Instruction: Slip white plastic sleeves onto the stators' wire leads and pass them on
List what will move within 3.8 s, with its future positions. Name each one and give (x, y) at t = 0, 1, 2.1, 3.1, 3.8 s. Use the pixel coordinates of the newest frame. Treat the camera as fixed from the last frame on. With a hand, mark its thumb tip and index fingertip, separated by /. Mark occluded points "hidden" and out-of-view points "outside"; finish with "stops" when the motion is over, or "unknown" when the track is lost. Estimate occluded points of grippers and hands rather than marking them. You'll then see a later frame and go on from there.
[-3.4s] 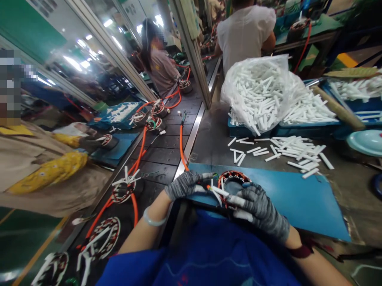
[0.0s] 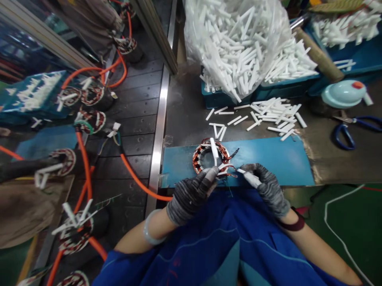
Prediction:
white plastic sleeve: (245, 174) (227, 164) (230, 146) stops
white plastic sleeve: hidden hidden hidden (245, 166) (233, 168)
left hand: (214, 179)/(216, 170) (211, 183)/(219, 165) stops
right hand: (244, 174)/(243, 172) (231, 160)/(228, 171) (239, 119)/(240, 117) (241, 171)/(239, 165) (229, 170)/(225, 168)

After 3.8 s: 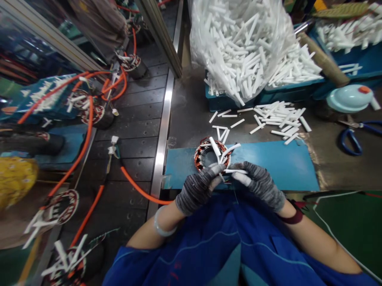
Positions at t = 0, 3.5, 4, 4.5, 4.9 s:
copper-wound stator with orange cable: (212, 157) hidden (38, 257) stops
copper-wound stator with orange cable: (134, 64) hidden (188, 165) (195, 168) (196, 167)
right hand: (231, 172)/(227, 170) (248, 167)/(243, 162) (248, 168)/(245, 163) stops

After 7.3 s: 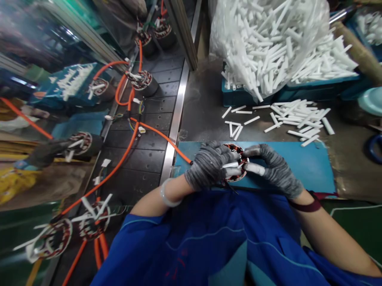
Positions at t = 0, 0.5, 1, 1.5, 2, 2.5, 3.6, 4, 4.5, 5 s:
copper-wound stator with orange cable: (233, 163) (224, 160) (222, 164) (222, 162) (222, 162) (223, 161) (221, 162) (222, 161) (220, 158) (221, 158)
white plastic sleeve: (251, 120) (251, 120) (251, 120) (251, 120) (266, 164) (252, 164) (244, 165) (243, 164) (249, 152) (250, 151)
white plastic sleeve: hidden (239, 130) (239, 130) (239, 130) (239, 130) (239, 130) (239, 130) (239, 130) (235, 131) (269, 161)
left hand: (238, 172)/(235, 156) (226, 179)/(219, 165) (230, 187)/(231, 167) (222, 176)/(227, 173) (222, 177)/(227, 172) (221, 179)/(227, 174) (222, 176)/(229, 166) (224, 173)/(230, 163) (226, 169)/(235, 161) (231, 172)/(238, 162)
right hand: (246, 168)/(247, 156) (245, 146)/(242, 138) (238, 137)/(236, 136) (243, 138)/(240, 137) (264, 167)/(262, 164) (249, 167)/(241, 159) (246, 166)/(241, 177) (243, 161)/(242, 172) (235, 126)/(232, 125) (268, 160)/(267, 157)

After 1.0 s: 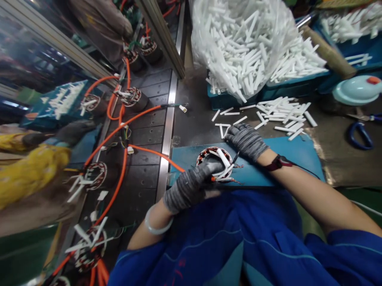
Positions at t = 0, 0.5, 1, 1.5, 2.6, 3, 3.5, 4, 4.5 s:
white plastic sleeve: (240, 121) (240, 121) (255, 161) (242, 162) (235, 164) (234, 163) (239, 151) stops
white plastic sleeve: (227, 131) (227, 131) (227, 131) (227, 131) (227, 131) (227, 131) (226, 132) (257, 158) (240, 161)
left hand: (223, 187)/(222, 167) (215, 178)/(220, 173) (216, 178)/(219, 173) (214, 180)/(220, 174) (216, 178)/(222, 167) (217, 175)/(222, 164) (219, 170)/(227, 161) (224, 172)/(230, 161) (225, 170)/(228, 161)
right hand: (229, 138)/(227, 137) (234, 138)/(231, 137) (254, 164)/(252, 161) (239, 165)/(231, 159) (237, 165)/(234, 177) (234, 160)/(235, 171) (225, 128)/(222, 127) (257, 157)/(255, 154) (243, 162)/(234, 160)

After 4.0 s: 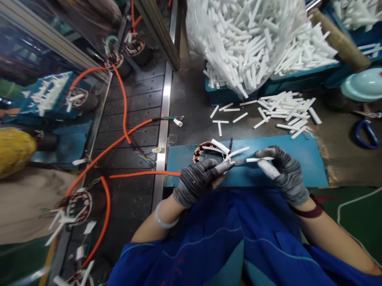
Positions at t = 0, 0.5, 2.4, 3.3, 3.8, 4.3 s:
copper-wound stator with orange cable: (211, 160) (212, 161) (85, 203) outside stops
orange cable with white connector: (109, 149) (109, 149) (109, 149) (81, 168) (40, 184) outside
white plastic sleeve: (258, 160) (240, 163) hidden hidden hidden hidden
left hand: (223, 174)/(229, 162) (224, 171)/(227, 162) (110, 181)/(110, 180) (158, 149)/(159, 138) (161, 135)/(155, 129) unknown
right hand: (258, 158)/(257, 155) (244, 164)/(234, 161) (262, 167)/(251, 165) unknown

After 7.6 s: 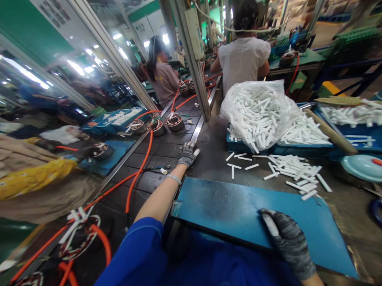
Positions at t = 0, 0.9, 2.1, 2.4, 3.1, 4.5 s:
copper-wound stator with orange cable: (174, 122) (174, 122) (174, 122) (174, 122) (174, 122) (205, 160)

